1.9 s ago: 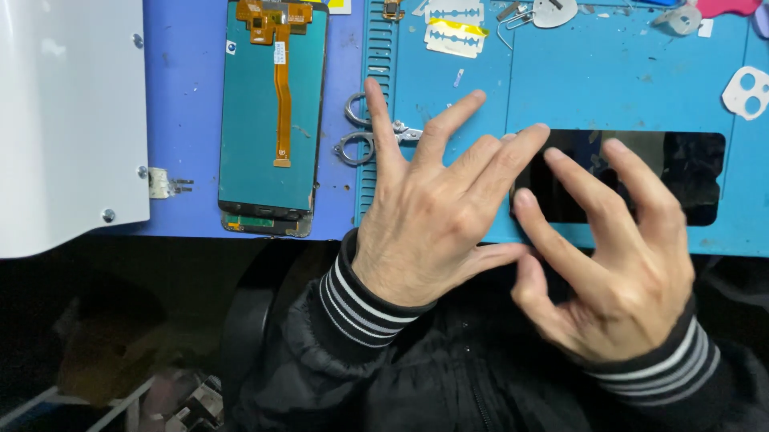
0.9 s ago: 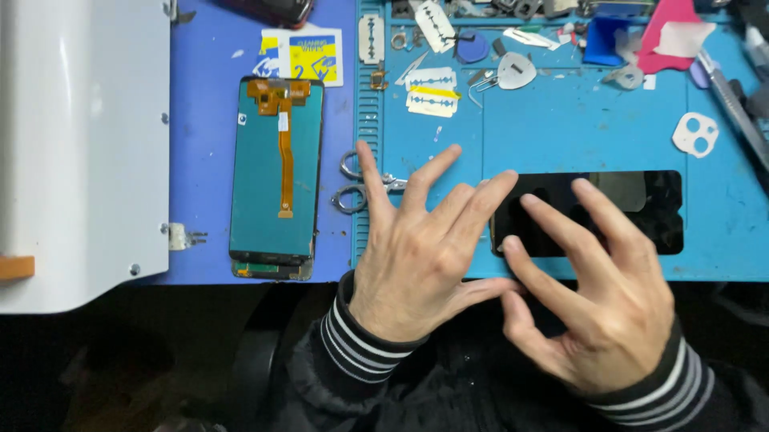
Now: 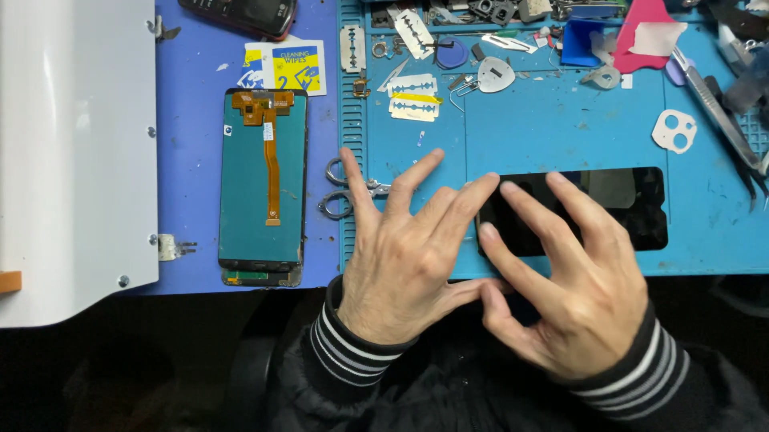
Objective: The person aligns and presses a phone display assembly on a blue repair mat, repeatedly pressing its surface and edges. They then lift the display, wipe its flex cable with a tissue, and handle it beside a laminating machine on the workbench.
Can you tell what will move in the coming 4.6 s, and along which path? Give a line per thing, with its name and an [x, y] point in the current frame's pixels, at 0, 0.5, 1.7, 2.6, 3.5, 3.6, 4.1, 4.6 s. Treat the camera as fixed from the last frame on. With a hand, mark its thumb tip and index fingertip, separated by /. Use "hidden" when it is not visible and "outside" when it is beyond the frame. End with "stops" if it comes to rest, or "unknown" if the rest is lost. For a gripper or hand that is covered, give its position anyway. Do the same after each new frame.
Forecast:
left hand: [512, 281]/[490, 174] [513, 294]/[486, 173] [489, 279]/[481, 172] [508, 291]/[479, 170] [500, 278]/[476, 168] [504, 282]/[476, 169] [501, 281]/[475, 169] [512, 292]/[476, 169]
right hand: [486, 281]/[485, 231] [497, 277]/[494, 246] [481, 268]/[472, 229] [550, 280]/[524, 253] [482, 283]/[469, 245] [505, 296]/[489, 259] [492, 286]/[477, 246] [526, 256]/[503, 248]

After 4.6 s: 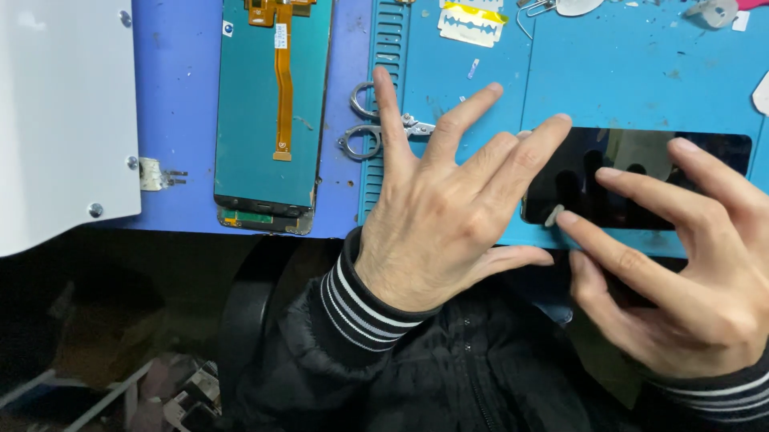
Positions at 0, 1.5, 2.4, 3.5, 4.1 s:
small whitish roll of adhesive residue: [554, 216] hidden [546, 203] [539, 192] [540, 191]
left hand: [559, 269]/[561, 115] [547, 273]/[565, 113] [545, 276]/[557, 102] [558, 265]/[549, 101] [543, 275]/[555, 105]
right hand: [590, 231]/[564, 218] [533, 262]/[542, 186] [569, 194]/[565, 196] [557, 236]/[546, 198] [573, 254]/[548, 200]

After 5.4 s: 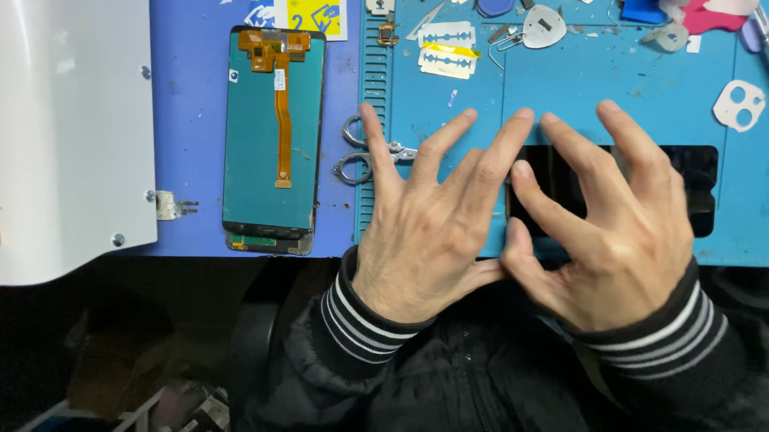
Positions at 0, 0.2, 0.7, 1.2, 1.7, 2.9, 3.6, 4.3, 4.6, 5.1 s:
left hand: [552, 242]/[523, 126] [545, 245]/[519, 126] [551, 253]/[514, 128] [544, 261]/[511, 125] [556, 253]/[511, 125] [557, 253]/[515, 132] [539, 278]/[510, 128] [562, 258]/[520, 131] stops
right hand: [518, 218]/[518, 176] [518, 224]/[516, 182] [525, 229]/[523, 195] [530, 225]/[524, 195] [521, 209]/[516, 169] [527, 226]/[521, 193] [513, 192]/[510, 154] [527, 221]/[522, 183] [521, 219]/[519, 183] [524, 228]/[516, 190]

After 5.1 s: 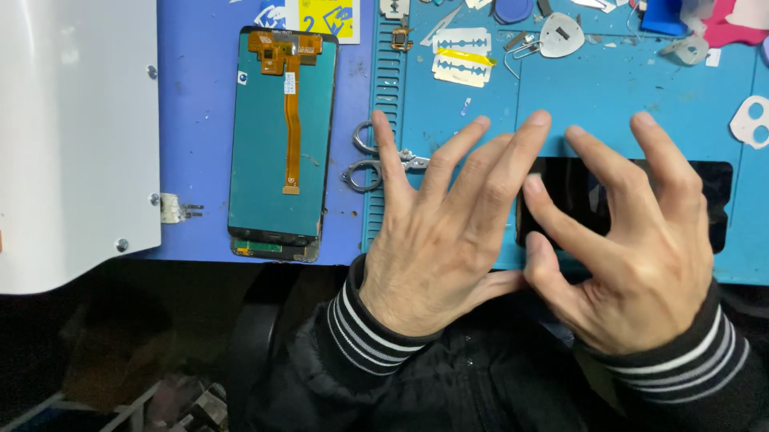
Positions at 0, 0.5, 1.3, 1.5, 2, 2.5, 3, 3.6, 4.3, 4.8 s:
small whitish roll of adhesive residue: hidden [528, 185] [525, 192] [524, 194] [530, 200] [535, 207] [526, 194] [532, 229] hidden hidden
left hand: [573, 259]/[533, 130] [550, 283]/[532, 130] [563, 268]/[528, 141] [545, 279]/[534, 139] [570, 262]/[530, 137] [571, 277]/[530, 136] [570, 263]/[533, 134] [541, 283]/[536, 135] [548, 281]/[533, 133] [547, 260]/[534, 138]
right hand: [538, 232]/[531, 193] [552, 254]/[547, 216] [534, 226]/[531, 175] [541, 240]/[530, 209] [527, 235]/[524, 189] [536, 265]/[531, 218] [532, 250]/[539, 192] [538, 271]/[537, 240] [539, 267]/[531, 214] [522, 252]/[524, 195]

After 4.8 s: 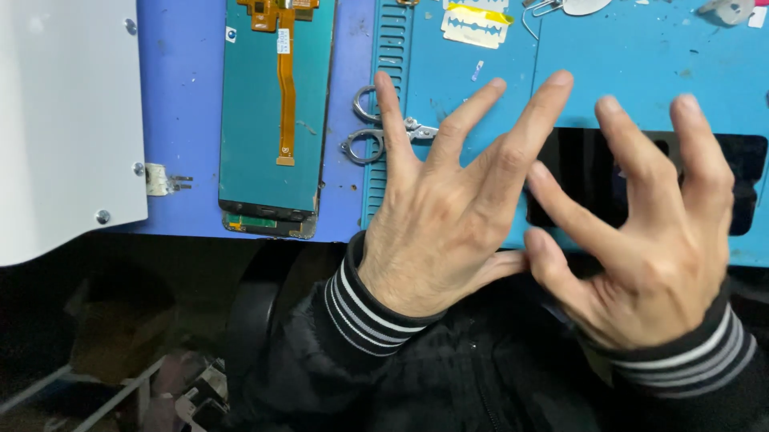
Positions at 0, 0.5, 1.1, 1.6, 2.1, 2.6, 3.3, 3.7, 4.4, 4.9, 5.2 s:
small whitish roll of adhesive residue: hidden [542, 203] [528, 215] hidden hidden hidden [592, 232] [582, 217] hidden hidden hidden
left hand: [558, 245]/[551, 108] [553, 256]/[555, 108] [561, 264]/[549, 105] [563, 239]/[548, 103] [552, 272]/[555, 104] [584, 265]/[553, 111] [559, 276]/[557, 105] [561, 273]/[559, 101] [562, 277]/[555, 110] [561, 273]/[555, 112] [568, 274]/[557, 115]
right hand: [532, 235]/[537, 173] [536, 258]/[534, 213] [538, 272]/[548, 220] [544, 277]/[541, 228] [531, 264]/[533, 205] [526, 258]/[529, 203] [624, 269]/[614, 232] [579, 279]/[576, 227] [570, 286]/[570, 227] [564, 278]/[560, 214] [577, 266]/[576, 218]

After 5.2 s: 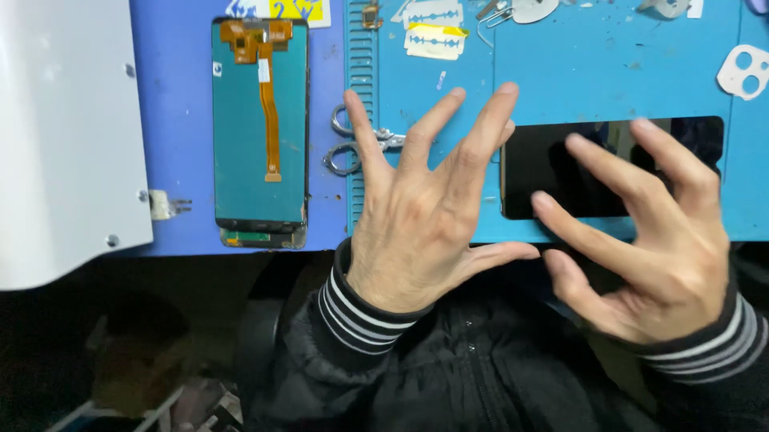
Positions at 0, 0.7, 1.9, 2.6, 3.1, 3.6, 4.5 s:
black glass phone display: [612, 169] [646, 158] [688, 157] [640, 131] [571, 170] [550, 165] [576, 222]
left hand: [542, 257]/[504, 106] [571, 260]/[531, 84] [699, 199]/[722, 128] [720, 54]/outside [613, 187]/outside [530, 249]/[563, 202] [762, 266]/[687, 282]
right hand: [544, 246]/[536, 201] [723, 146]/[751, 144] outside outside outside outside/[768, 115] outside

